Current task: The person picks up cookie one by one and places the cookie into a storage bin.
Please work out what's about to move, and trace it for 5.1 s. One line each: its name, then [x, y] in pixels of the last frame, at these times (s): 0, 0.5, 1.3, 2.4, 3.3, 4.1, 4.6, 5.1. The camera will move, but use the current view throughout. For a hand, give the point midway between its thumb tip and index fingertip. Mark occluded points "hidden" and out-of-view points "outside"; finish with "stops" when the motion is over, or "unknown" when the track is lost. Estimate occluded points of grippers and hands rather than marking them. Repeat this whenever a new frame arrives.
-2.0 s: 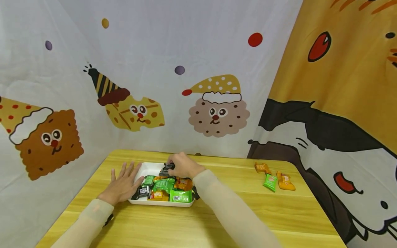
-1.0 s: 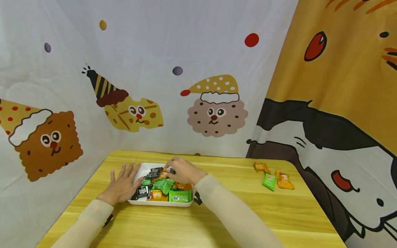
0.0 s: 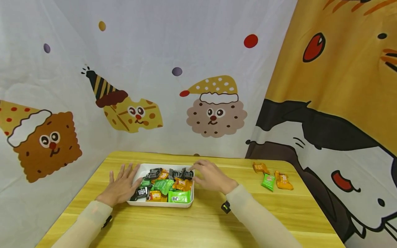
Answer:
orange wrapped cookie: [260, 167] [260, 167] [260, 167] [259, 168] [254, 169] [246, 173] [239, 174] [233, 174]
right hand: [192, 175] [208, 175] [240, 172] [258, 170] [253, 170] [246, 175] [239, 176] [232, 176]

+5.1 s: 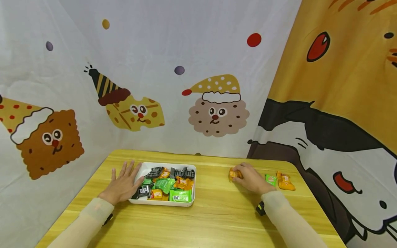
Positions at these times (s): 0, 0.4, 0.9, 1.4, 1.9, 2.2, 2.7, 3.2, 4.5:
orange wrapped cookie: [235, 174] [230, 172] [222, 172] [208, 171] [195, 169] [186, 168] [172, 170] [166, 171] [170, 172]
right hand: [234, 176] [230, 175] [220, 174] [207, 173] [191, 171] [183, 170] [169, 172] [164, 172] [203, 175]

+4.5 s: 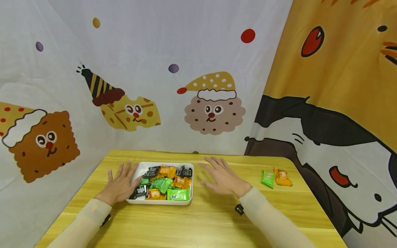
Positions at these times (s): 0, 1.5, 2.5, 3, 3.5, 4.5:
right hand: [200, 174] [260, 173] [278, 177] [277, 176] [277, 179] [274, 177]

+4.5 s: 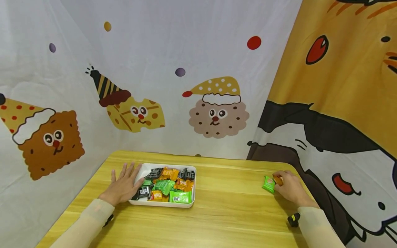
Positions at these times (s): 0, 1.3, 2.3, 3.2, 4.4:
orange wrapped cookie: [279, 180] [248, 178] [216, 180] [185, 182] [184, 185]
right hand: [277, 182] [246, 179] [213, 181] [183, 184] [183, 185]

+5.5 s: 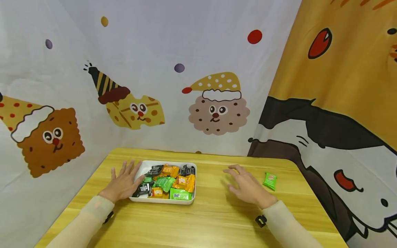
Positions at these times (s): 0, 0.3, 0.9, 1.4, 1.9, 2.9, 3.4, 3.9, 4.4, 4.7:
green wrapped cookie: [270, 180] [270, 180] [270, 180] [267, 181] [267, 181] [261, 181] [256, 179] [246, 179] [230, 176] [221, 175]
right hand: [226, 179] [240, 178] [259, 179] [262, 180] [264, 179] [258, 182] [253, 179] [242, 177] [227, 175] [217, 174]

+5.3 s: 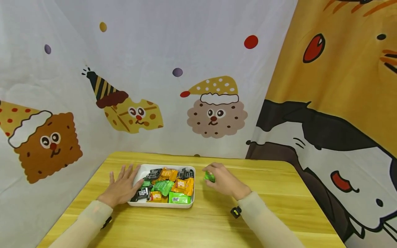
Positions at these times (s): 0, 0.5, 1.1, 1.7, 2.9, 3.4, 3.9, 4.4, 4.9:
green wrapped cookie: [210, 177] [201, 176] [189, 174] [175, 173] [168, 178] [170, 178] stops
right hand: [204, 176] [196, 175] [184, 174] [170, 174] [162, 179] [166, 177] [178, 176] [190, 181] [210, 182]

